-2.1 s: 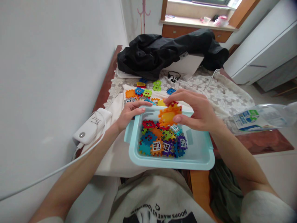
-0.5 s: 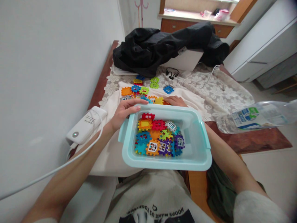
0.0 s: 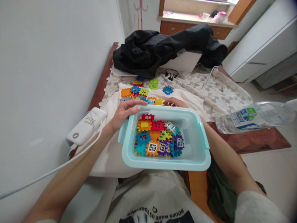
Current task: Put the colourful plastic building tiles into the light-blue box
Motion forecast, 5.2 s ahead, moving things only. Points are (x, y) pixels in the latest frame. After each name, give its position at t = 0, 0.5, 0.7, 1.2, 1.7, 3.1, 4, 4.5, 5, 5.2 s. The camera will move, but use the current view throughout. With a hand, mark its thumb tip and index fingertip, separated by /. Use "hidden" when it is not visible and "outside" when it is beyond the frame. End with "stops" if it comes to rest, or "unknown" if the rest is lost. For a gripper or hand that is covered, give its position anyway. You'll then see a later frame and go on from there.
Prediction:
bunch of red, orange and green tiles: (169, 103) (169, 104) (169, 104) (171, 103) (188, 97) (164, 142) (164, 142) (164, 142) hidden hidden
bunch of orange, blue and grey tiles: hidden hidden hidden hidden hidden hidden (166, 89) (164, 102) (164, 131) (164, 131)
right hand: (168, 111)/(163, 105) (164, 111)/(163, 107) (164, 111)/(163, 108) (167, 109)/(169, 105) (187, 92)/(188, 89) (189, 124)/(186, 119) (166, 94)/(163, 93) (163, 106)/(156, 101) (149, 106)/(143, 92) (151, 105)/(146, 101)

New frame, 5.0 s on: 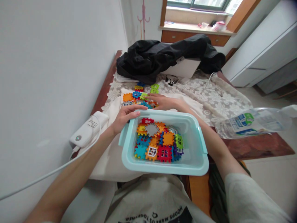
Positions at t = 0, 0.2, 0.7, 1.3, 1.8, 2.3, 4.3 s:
bunch of blue, yellow and orange tiles: (154, 104) (153, 104) (151, 104) (153, 104) (157, 106) (167, 105) (158, 148)
right hand: (150, 110)/(144, 97) (151, 109)/(147, 105) (148, 111)/(145, 104) (150, 111)/(149, 105) (158, 113)/(155, 109) (163, 106)/(161, 103) unknown

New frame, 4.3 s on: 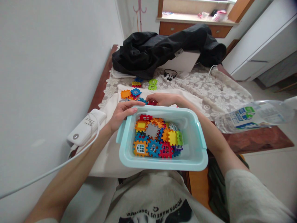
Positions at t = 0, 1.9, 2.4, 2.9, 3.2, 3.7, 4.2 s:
bunch of blue and grey window tiles: hidden (147, 102) (150, 103) (162, 91) (170, 84) (172, 149) (172, 149)
blue toothed tile: (136, 92) (141, 92) (146, 98) stops

